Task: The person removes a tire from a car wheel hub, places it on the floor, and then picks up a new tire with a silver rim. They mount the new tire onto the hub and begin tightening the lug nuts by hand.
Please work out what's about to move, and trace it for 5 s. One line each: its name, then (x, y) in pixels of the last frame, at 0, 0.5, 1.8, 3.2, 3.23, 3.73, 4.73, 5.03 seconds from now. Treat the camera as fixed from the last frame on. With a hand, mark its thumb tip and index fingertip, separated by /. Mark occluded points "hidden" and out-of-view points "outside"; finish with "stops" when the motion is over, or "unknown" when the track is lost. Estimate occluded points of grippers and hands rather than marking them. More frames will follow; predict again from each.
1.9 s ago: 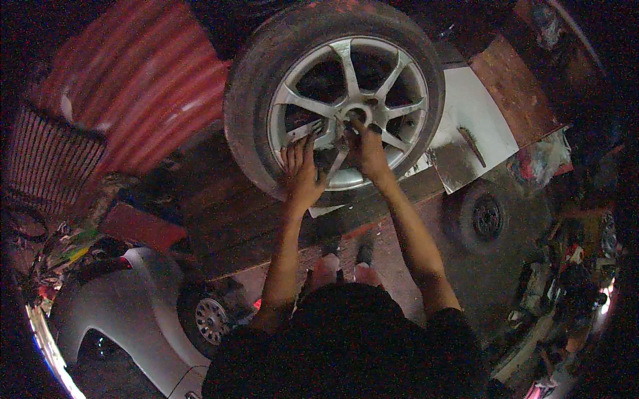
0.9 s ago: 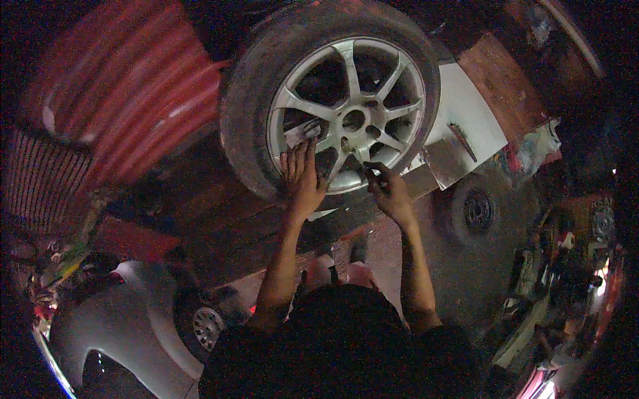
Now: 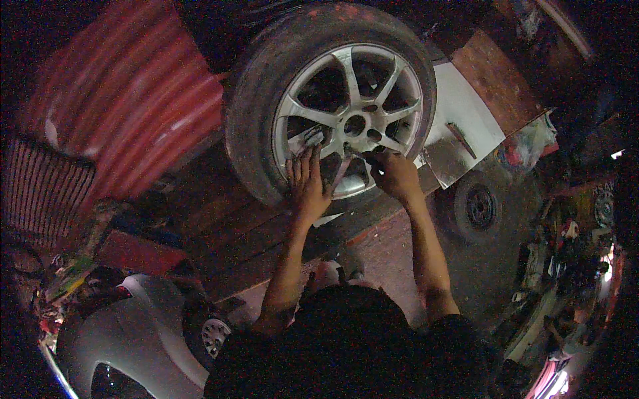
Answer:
black-handled scraper tool: (366, 157) (364, 155) (383, 164) (353, 152) (354, 153) (358, 155) (377, 169) (370, 165)
right hand: (379, 169)/(372, 157) (370, 165)/(363, 153) (390, 178)/(382, 160) (362, 164)/(353, 152) (360, 165)/(352, 152) (360, 168)/(356, 156) (382, 183)/(376, 164) (373, 180)/(372, 163)

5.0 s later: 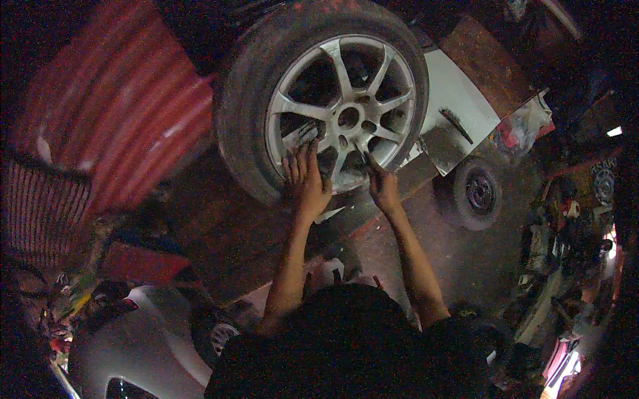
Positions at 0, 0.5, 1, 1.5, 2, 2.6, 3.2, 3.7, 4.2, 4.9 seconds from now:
black-handled scraper tool: (366, 157) (374, 165) (372, 158) (366, 154) (346, 134) (345, 125) (344, 119) (347, 123) (347, 129) (346, 130)
right hand: (370, 172)/(368, 154) (375, 175)/(375, 158) (372, 172)/(371, 154) (365, 169)/(366, 153) (354, 148)/(343, 126) (347, 138)/(343, 132) (344, 129)/(338, 119) (346, 130)/(338, 116) (347, 132)/(343, 123) (349, 138)/(347, 128)

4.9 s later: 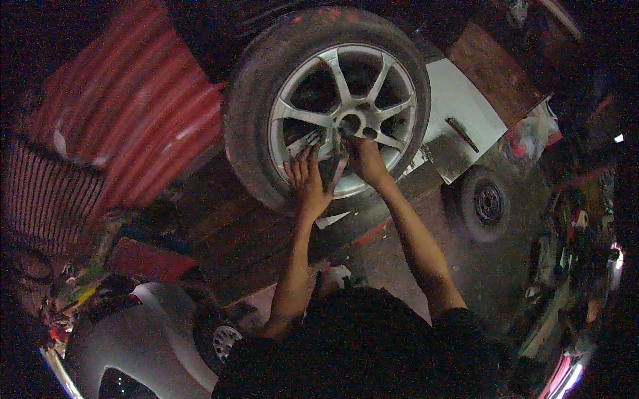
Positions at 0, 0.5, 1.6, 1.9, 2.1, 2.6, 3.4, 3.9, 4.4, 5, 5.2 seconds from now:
black-handled scraper tool: (346, 138) (360, 145) (358, 156) (368, 152) (362, 150) (352, 144) (364, 157) (350, 148) (358, 147) (367, 164) (378, 162)
right hand: (350, 146)/(348, 136) (364, 157)/(361, 143) (368, 166)/(360, 157) (377, 159)/(369, 152) (372, 160)/(365, 152) (357, 151)/(350, 144) (371, 163)/(372, 159) (353, 156)/(351, 151) (360, 153)/(360, 150) (375, 171)/(369, 162) (381, 171)/(378, 158)

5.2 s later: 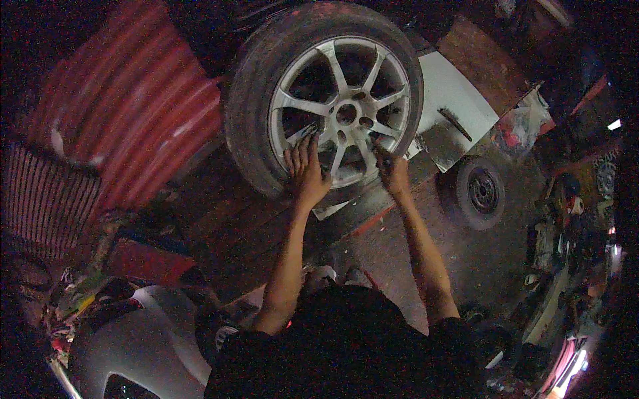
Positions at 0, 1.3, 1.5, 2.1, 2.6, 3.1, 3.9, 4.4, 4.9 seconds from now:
black-handled scraper tool: (376, 150) (363, 145) (359, 152) (344, 142) (351, 139) (347, 142) (375, 147) (363, 136) (388, 138)
right hand: (380, 159)/(376, 147) (365, 151)/(363, 147) (365, 159)/(362, 153) (351, 151)/(349, 142) (354, 151)/(352, 140) (349, 145)/(345, 139) (373, 156)/(368, 145) (370, 149)/(362, 140) (386, 154)/(380, 141)

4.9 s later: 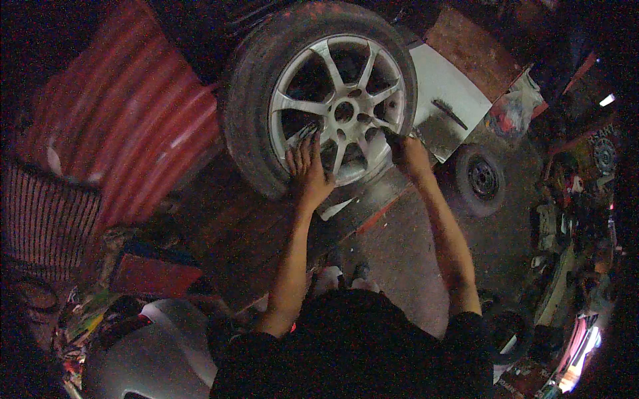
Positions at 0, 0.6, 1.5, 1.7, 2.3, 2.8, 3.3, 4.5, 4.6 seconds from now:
black-handled scraper tool: (387, 133) (383, 157) (367, 151) (353, 129) (346, 124) (340, 121) (344, 122) (346, 129) (351, 122)
right hand: (386, 148)/(380, 136) (381, 175)/(378, 151) (371, 163)/(368, 146) (358, 147)/(350, 126) (345, 126)/(340, 117) (347, 128)/(340, 119) (350, 133)/(345, 123) (353, 133)/(346, 124) (354, 127)/(348, 122)

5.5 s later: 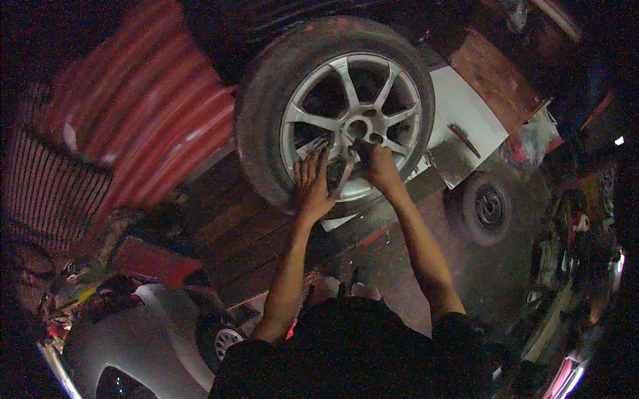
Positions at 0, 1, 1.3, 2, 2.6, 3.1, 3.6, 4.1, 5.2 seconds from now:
black-handled scraper tool: (358, 145) (367, 137) (358, 142) (360, 146) (363, 144) (418, 205) (401, 208) (385, 167) (367, 157)
left hand: (335, 191)/(323, 152) (335, 185)/(327, 149) (335, 184)/(326, 149) (337, 186)/(325, 151) (334, 183)/(325, 148) (333, 184)/(322, 150) (373, 221)/(350, 198) (371, 221)/(346, 198) (326, 185)/(313, 153)
right hand: (361, 154)/(355, 145) (364, 146)/(363, 141) (358, 152)/(357, 146) (358, 150)/(361, 145) (361, 147)/(364, 144) (418, 203)/(416, 202) (404, 209)/(399, 206) (390, 178)/(383, 165) (369, 169)/(366, 156)

